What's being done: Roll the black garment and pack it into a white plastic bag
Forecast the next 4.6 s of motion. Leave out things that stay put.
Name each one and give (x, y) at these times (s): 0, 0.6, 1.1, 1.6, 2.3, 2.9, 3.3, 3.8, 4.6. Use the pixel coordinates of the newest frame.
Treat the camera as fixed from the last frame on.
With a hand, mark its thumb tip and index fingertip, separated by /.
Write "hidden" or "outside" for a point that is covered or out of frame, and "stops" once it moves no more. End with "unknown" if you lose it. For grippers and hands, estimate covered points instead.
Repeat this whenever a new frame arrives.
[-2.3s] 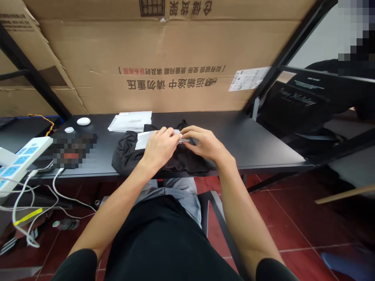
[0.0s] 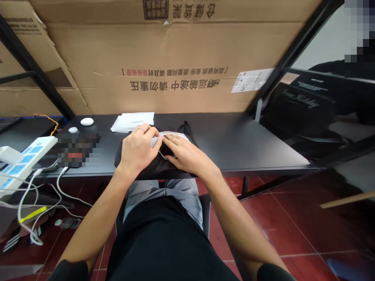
white plastic bag: (166, 136) (167, 134) (141, 104) (138, 110) (134, 120) stops
black garment: (165, 146) (164, 145) (162, 141) (171, 136) (182, 142) (178, 142) (166, 141) (166, 140) (160, 138)
left hand: (160, 135)/(156, 137) (153, 137)/(148, 141) (125, 105)/(122, 106) unknown
right hand: (167, 154)/(158, 142) (177, 144)/(162, 140) (180, 147)/(165, 144) (193, 136)/(182, 130) (202, 141)/(192, 141) (192, 143)/(191, 143) (191, 146)/(190, 146) (189, 144)/(190, 146) (199, 134)/(199, 132)

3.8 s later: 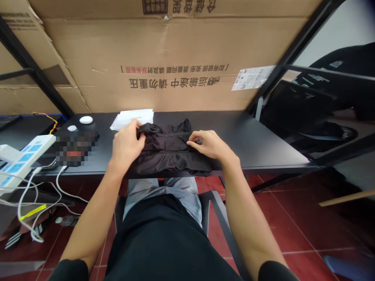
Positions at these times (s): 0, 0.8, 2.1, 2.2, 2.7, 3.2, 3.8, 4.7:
black garment: (166, 139) (159, 137) (163, 142) (163, 143) (163, 148) stops
left hand: (142, 134)/(141, 127) (120, 134)/(121, 132) (146, 120)/(149, 119) (147, 116)/(150, 111) (143, 139)/(145, 136) stops
right hand: (188, 142)/(189, 144) (198, 133)/(198, 130) (192, 122)/(191, 123) (192, 117)/(193, 116) (176, 150)/(178, 135) (179, 146)/(178, 137) stops

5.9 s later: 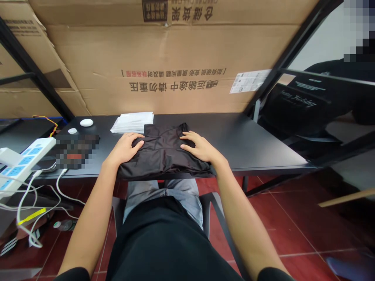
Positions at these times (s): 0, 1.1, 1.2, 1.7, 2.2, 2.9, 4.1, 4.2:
left hand: (143, 141)/(145, 139) (143, 141)/(145, 139) (143, 141)/(145, 139) (143, 141)/(145, 139) (143, 142)/(146, 138) (150, 127)/(151, 124) (130, 181)/(136, 167) (127, 176)/(132, 170)
right hand: (181, 145)/(178, 139) (181, 145)/(178, 139) (181, 145)/(179, 139) (181, 145)/(179, 139) (181, 145)/(179, 139) (183, 125)/(183, 122) (200, 172)/(195, 161) (200, 174)/(197, 167)

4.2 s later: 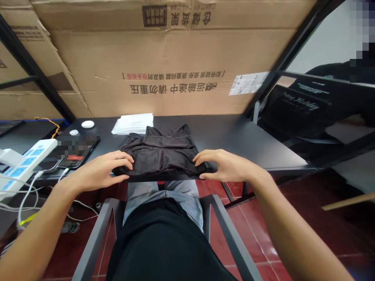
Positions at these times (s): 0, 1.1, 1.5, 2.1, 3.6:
black garment: (162, 156) (151, 144) (145, 144) (162, 141) (172, 143)
left hand: (127, 177)/(131, 171) (114, 154)/(123, 145) (118, 131)/(126, 129) (155, 134)/(158, 127) (173, 143)/(164, 146)
right hand: (199, 174)/(196, 168) (180, 147)/(175, 149) (148, 157)/(140, 152) (180, 144)/(168, 144) (189, 152)/(179, 147)

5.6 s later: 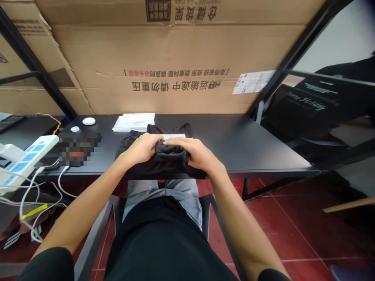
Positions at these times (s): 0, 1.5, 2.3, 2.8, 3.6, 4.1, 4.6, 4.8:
white plastic bag: (173, 137) (165, 144) (164, 140) (157, 137) (199, 108) (208, 117) stops
black garment: (161, 171) (161, 171) (161, 171) (161, 171) (161, 171) (161, 171) (161, 148) (162, 150)
right hand: (178, 154)/(162, 146) (172, 152)/(169, 151) (159, 151)/(161, 156) (183, 142)/(186, 147) (216, 118)/(206, 103) (213, 128)/(208, 126) (188, 125)/(187, 120) (184, 125)/(184, 124)

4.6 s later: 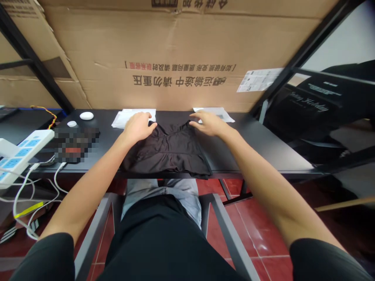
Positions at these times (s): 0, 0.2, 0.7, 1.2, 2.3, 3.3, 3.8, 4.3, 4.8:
black garment: (166, 149) (166, 150) (168, 153) (169, 155) (164, 139) (152, 142) (181, 141) (168, 142) (183, 144)
left hand: (155, 125)/(152, 121) (153, 125)/(151, 122) (147, 139)/(150, 137) (132, 173)/(139, 163) (136, 136)/(137, 135) (122, 134)/(130, 133) (168, 136)/(179, 131) (156, 146)/(150, 147) (171, 140)/(175, 136)
right hand: (191, 123)/(190, 118) (187, 123)/(187, 122) (199, 138)/(200, 137) (205, 176)/(201, 167) (193, 139)/(185, 136) (155, 157)/(147, 149) (188, 141)/(178, 135) (183, 149)/(173, 148) (187, 146)/(177, 145)

